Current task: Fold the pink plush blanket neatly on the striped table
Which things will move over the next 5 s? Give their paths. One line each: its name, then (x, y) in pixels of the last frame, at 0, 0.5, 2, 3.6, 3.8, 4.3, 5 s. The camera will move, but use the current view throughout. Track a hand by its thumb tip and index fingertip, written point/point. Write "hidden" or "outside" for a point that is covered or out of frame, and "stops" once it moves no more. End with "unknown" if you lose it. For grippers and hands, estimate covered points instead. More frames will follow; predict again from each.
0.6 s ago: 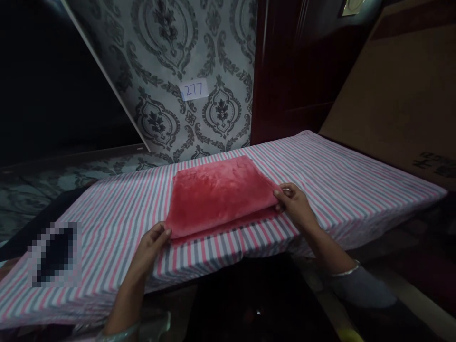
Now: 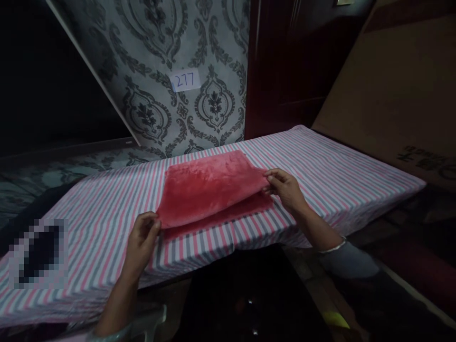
left hand: (163, 223)/(155, 218) (175, 231)/(167, 224) (170, 218)/(161, 227) (168, 232)/(157, 230) (169, 233)/(162, 223) (169, 226)/(164, 212) (167, 204)/(161, 194)
right hand: (266, 177)/(266, 176) (266, 199)/(267, 191) (263, 192)/(265, 189) (272, 195)/(274, 196) (272, 194)/(273, 196) (264, 196)/(259, 188) (260, 178)/(255, 166)

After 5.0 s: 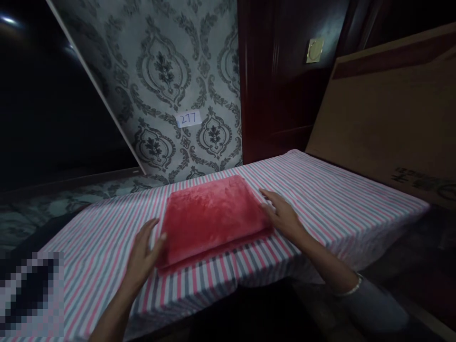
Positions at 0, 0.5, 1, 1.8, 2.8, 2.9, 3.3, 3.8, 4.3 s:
left hand: (168, 234)/(163, 222) (196, 232)/(191, 216) (186, 236)/(184, 220) (196, 200)/(190, 193) (195, 195)/(189, 193) (204, 197)/(198, 190) (209, 207)/(204, 197) (173, 250)/(177, 233) (236, 246)/(239, 222)
right hand: (260, 205)/(254, 192) (235, 218)/(236, 202) (235, 217)/(235, 203) unknown

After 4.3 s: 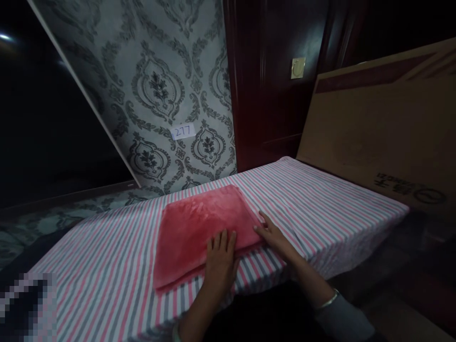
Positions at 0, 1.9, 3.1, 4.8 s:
pink plush blanket: (204, 232) (212, 242) (211, 235) (213, 236)
left hand: (233, 257)/(235, 233) (184, 212)/(175, 202) (169, 244)/(159, 234) (191, 198)/(184, 192)
right hand: (254, 225)/(255, 211) (240, 209)/(244, 197) (253, 233)/(251, 221) (194, 230)/(190, 231)

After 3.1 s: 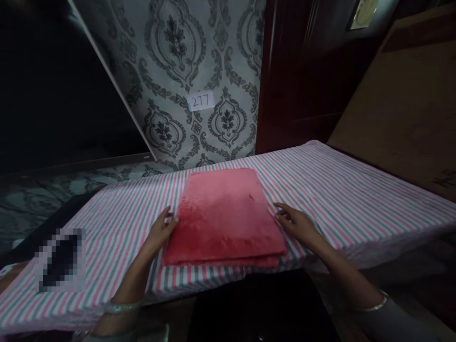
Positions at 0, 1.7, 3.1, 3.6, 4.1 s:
left hand: (183, 217)/(173, 207) (205, 176)/(198, 169) (200, 181)/(190, 175) (219, 219)/(217, 201) (215, 230)/(216, 217)
right hand: (270, 218)/(268, 205) (208, 208)/(204, 208) (240, 184)/(243, 175) (230, 223)/(229, 204) (283, 244)/(275, 229)

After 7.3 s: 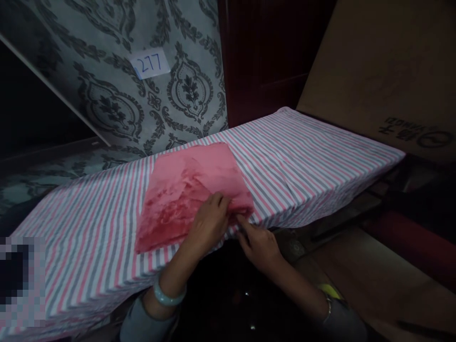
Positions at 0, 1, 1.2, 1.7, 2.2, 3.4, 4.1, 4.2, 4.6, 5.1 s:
left hand: (225, 213)/(232, 204) (209, 226)/(212, 209) (231, 216)/(234, 203) (227, 206)/(237, 202) (228, 230)/(240, 213) (185, 221)/(177, 203) (183, 209)/(176, 192) (182, 210)/(176, 192) (180, 207)/(174, 191) (150, 219)/(140, 210)
right hand: (240, 232)/(233, 215) (241, 231)/(236, 216) (243, 232)/(237, 217) (238, 229)/(239, 224) (253, 219)/(244, 216) (226, 210)/(223, 191) (191, 224)/(183, 204) (191, 224)/(183, 204) (215, 213)/(210, 195) (212, 221)/(203, 199)

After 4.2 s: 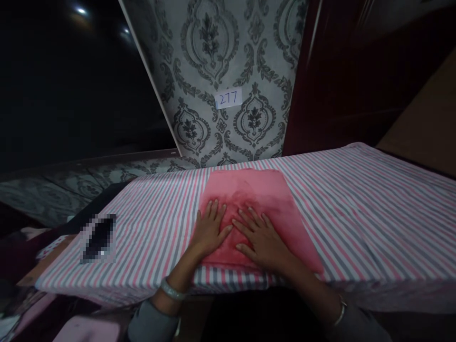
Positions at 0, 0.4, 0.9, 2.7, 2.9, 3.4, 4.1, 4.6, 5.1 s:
pink plush blanket: (250, 217) (246, 215) (245, 216) (245, 220) (244, 223) stops
left hand: (229, 227)/(225, 207) (228, 224)/(224, 206) (202, 227)/(192, 214) unknown
right hand: (237, 246)/(232, 222) (263, 244)/(260, 222) (262, 254)/(257, 225) (274, 188)/(276, 177) (253, 201)/(253, 187) (251, 207)/(251, 193) (251, 185)/(253, 178) (252, 185)/(254, 178) (234, 195)/(228, 186)

